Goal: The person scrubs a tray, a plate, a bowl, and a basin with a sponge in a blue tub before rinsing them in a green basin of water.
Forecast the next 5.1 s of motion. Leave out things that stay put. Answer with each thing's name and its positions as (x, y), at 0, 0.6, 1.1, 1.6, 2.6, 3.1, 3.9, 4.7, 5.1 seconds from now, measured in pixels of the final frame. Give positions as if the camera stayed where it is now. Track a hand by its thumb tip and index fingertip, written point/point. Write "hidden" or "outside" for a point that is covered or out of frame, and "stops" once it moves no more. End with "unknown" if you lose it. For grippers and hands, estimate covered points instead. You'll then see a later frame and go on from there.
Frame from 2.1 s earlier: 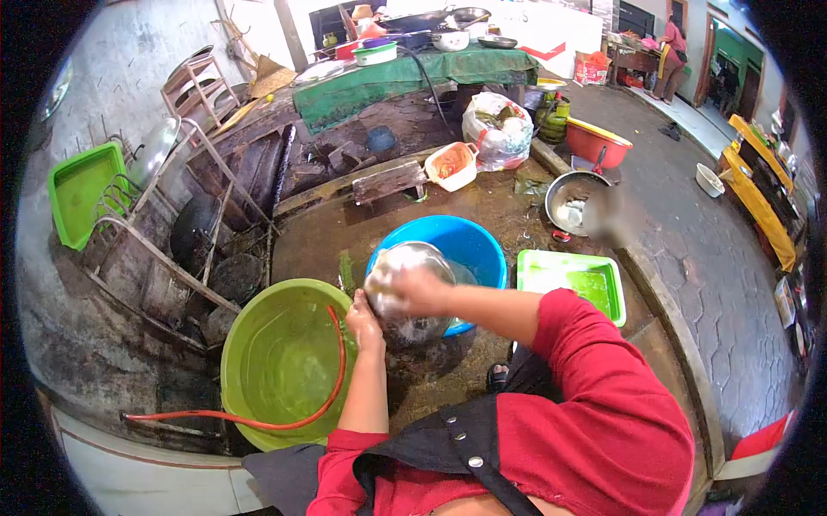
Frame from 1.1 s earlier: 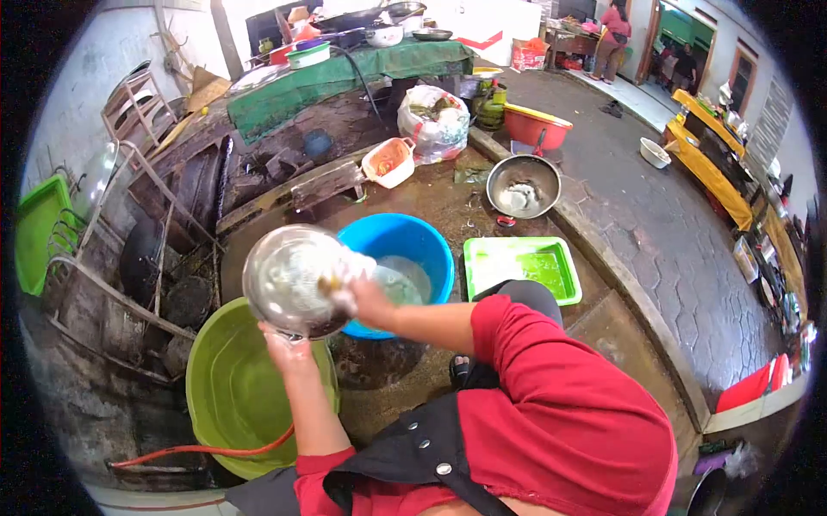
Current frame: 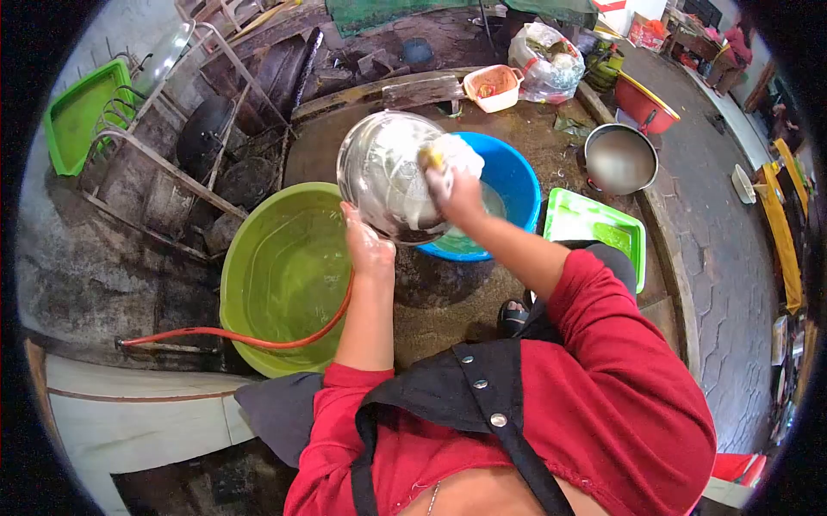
stainless steel bowl: (397, 177) (419, 149) (550, 154) (603, 243) hidden hidden hidden (606, 229) (606, 229)
soapy yellow sponge: (433, 157) (483, 110) (576, 101) (576, 234) (310, 148) (354, 142) (460, 124) (499, 167) (494, 243)
blue plastic basin: (488, 196) (488, 196) (488, 196) (488, 196) (328, 169) (327, 185) (472, 175) (480, 160) (519, 175)
left hand: (346, 202)/(365, 185) (348, 179)/(362, 168) (417, 210)/(407, 197) (396, 251)/(383, 221) (390, 249)/(376, 220) (386, 239)/(367, 217) (372, 148)/(381, 143) (434, 161)/(431, 147) (458, 184)/(457, 167)
right hand: (427, 175)/(435, 161) (481, 114)/(469, 115) (566, 121)/(574, 112) (577, 239)/(578, 229) (328, 156)/(325, 144) (374, 144)/(359, 134) (471, 129)/(462, 115) (504, 168)/(502, 159) (486, 257)/(491, 242)

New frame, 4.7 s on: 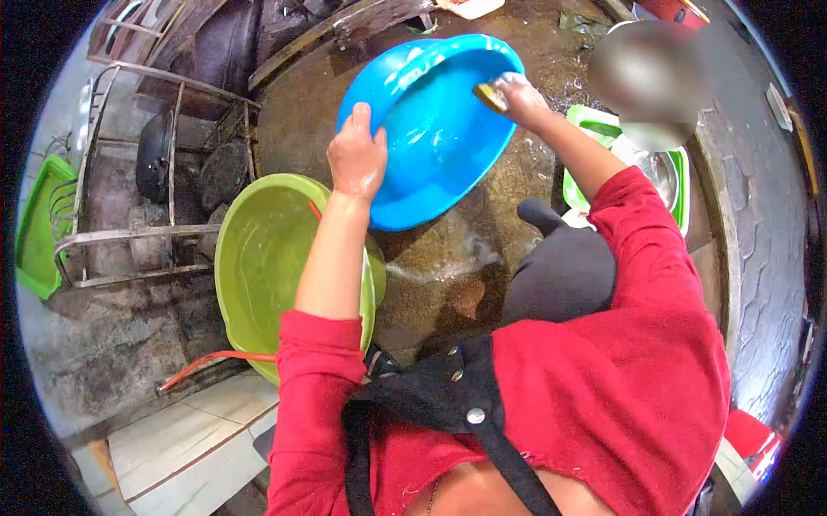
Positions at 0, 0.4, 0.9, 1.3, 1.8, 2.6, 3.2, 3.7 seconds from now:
soapy yellow sponge: (490, 97) (504, 185) (537, 134) (488, 182) (427, 196) (520, 185) (528, 188) (434, 196)
blue plastic basin: (430, 132) (489, 145) (495, 143) (495, 140) (495, 139) (495, 138) (476, 131) (469, 125)
left hand: (380, 127)/(368, 110) (423, 151)/(415, 128) (422, 181)/(407, 158) (427, 183)/(408, 159) (433, 191)/(412, 169) (426, 175)/(406, 153) (399, 152)/(382, 137) (400, 149)/(385, 135)
right hand: (496, 98)/(492, 86) (495, 206)/(500, 184) (527, 158)/(522, 140) (490, 194)/(489, 187) (441, 204)/(436, 194) (524, 202)/(518, 195) (533, 202)/(522, 192) (431, 212)/(427, 190)

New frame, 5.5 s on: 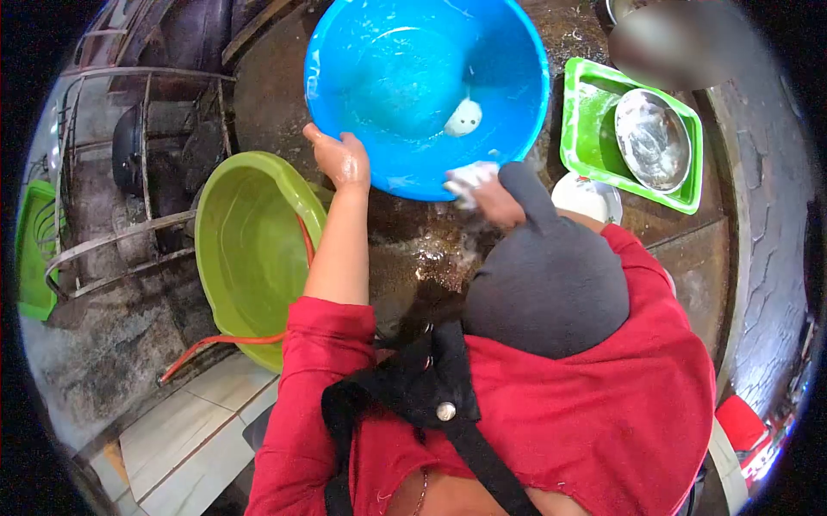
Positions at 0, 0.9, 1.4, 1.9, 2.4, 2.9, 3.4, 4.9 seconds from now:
soapy yellow sponge: (464, 182) (504, 158) (496, 0) outside outside outside (523, 34) (474, 128)
blue plastic basin: (426, 90) (418, 88) (426, 79) (428, 77) (438, 73) (446, 72) stops
left hand: (343, 133)/(324, 122) (313, 69)/(303, 50) (321, 64)/(314, 43) (325, 60)/(319, 44) (338, 49)/(334, 33) (348, 31)/(342, 17) (357, 22)/(357, 9) (355, 60)/(347, 34)
right hand: (465, 202)/(452, 184) (496, 173)/(496, 152) (509, 10)/outside outside outside outside (527, 49)/(518, 31) (494, 138)/(488, 132)

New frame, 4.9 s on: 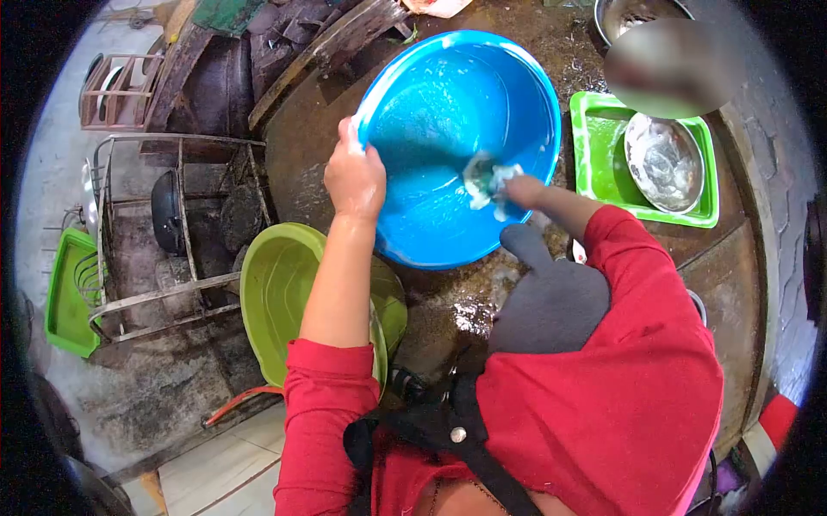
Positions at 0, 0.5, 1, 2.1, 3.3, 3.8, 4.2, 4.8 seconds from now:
soapy yellow sponge: (494, 182) (435, 197) (514, 131) (395, 190) (473, 171) (488, 143) (473, 100) (415, 238)
blue plastic basin: (456, 150) (473, 122) (465, 146) (469, 143) (474, 151) stops
left hand: (370, 146)/(358, 122) (432, 211)/(400, 206) (369, 137)/(363, 136) (387, 193)/(370, 188) (392, 201)/(376, 193) (389, 202)/(375, 195) (391, 198)/(378, 192) (382, 190)/(370, 190)
right hand: (513, 189)/(507, 183) (451, 210)/(445, 199) (521, 155)/(516, 138) (399, 194)/(393, 184) (475, 170)/(480, 167) (484, 141)/(490, 136) (474, 111)/(476, 104) (424, 237)/(422, 219)

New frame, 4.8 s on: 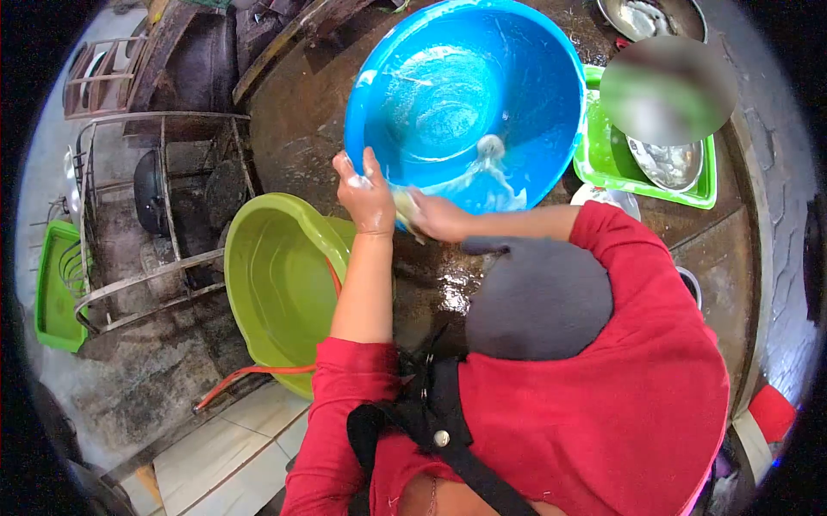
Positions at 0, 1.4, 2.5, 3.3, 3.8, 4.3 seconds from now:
soapy yellow sponge: (404, 205) (494, 153) (424, 174) (667, 228) (646, 300) (653, 270)
blue plastic basin: (465, 112) (428, 118) (411, 110) (397, 113) (398, 121) (389, 122)
left hand: (370, 152)/(357, 153) (448, 212)/(444, 202) (307, 103)/(302, 86) (287, 138)/(278, 140) (291, 160)/(285, 162) (285, 151)/(281, 151)
right hand: (415, 204)/(411, 185) (485, 165)/(485, 141) (441, 174)/(420, 152) (668, 230)/(668, 226) (634, 315)/(645, 295) (655, 280)/(655, 273)

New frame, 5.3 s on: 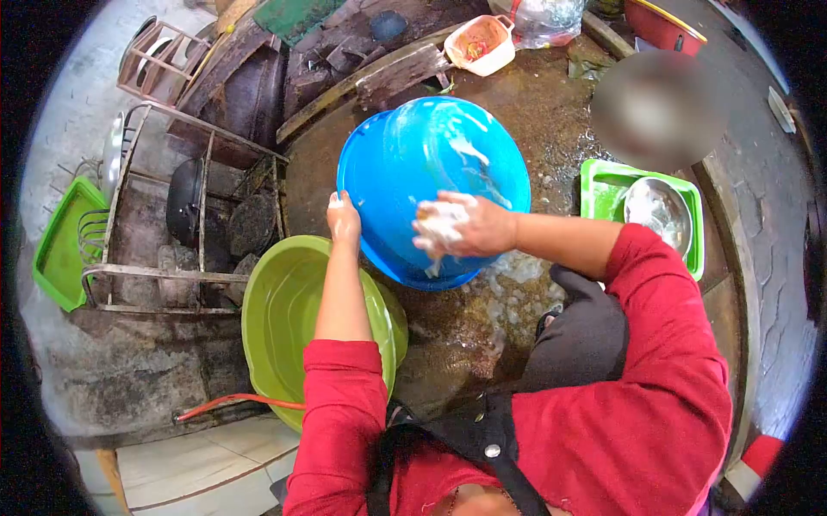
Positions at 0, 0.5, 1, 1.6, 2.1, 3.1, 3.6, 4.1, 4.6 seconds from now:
soapy yellow sponge: (437, 227) (468, 101) (458, 156) (440, 130) (504, 171) (465, 178) (440, 116) (470, 143) hidden
blue plastic basin: (434, 191) (445, 195) (444, 194) (450, 193) (449, 200) (461, 173) (484, 170) (480, 169) (451, 194)
left hand: (345, 191)/(343, 192) (356, 208)/(352, 210) (355, 213)/(356, 216) (359, 210)/(364, 215) (363, 232)/(364, 232) (380, 183)/(386, 177) (415, 122)/(416, 127) (406, 146)/(404, 143) (370, 228)/(376, 230)
right hand: (451, 247)/(423, 241) (466, 116)/(469, 111) (472, 173)/(467, 163) (453, 148)/(452, 146) (506, 180)/(500, 173) (475, 199)/(464, 186) (457, 137)/(452, 121) (490, 164)/(476, 145) (527, 209)/(515, 220)

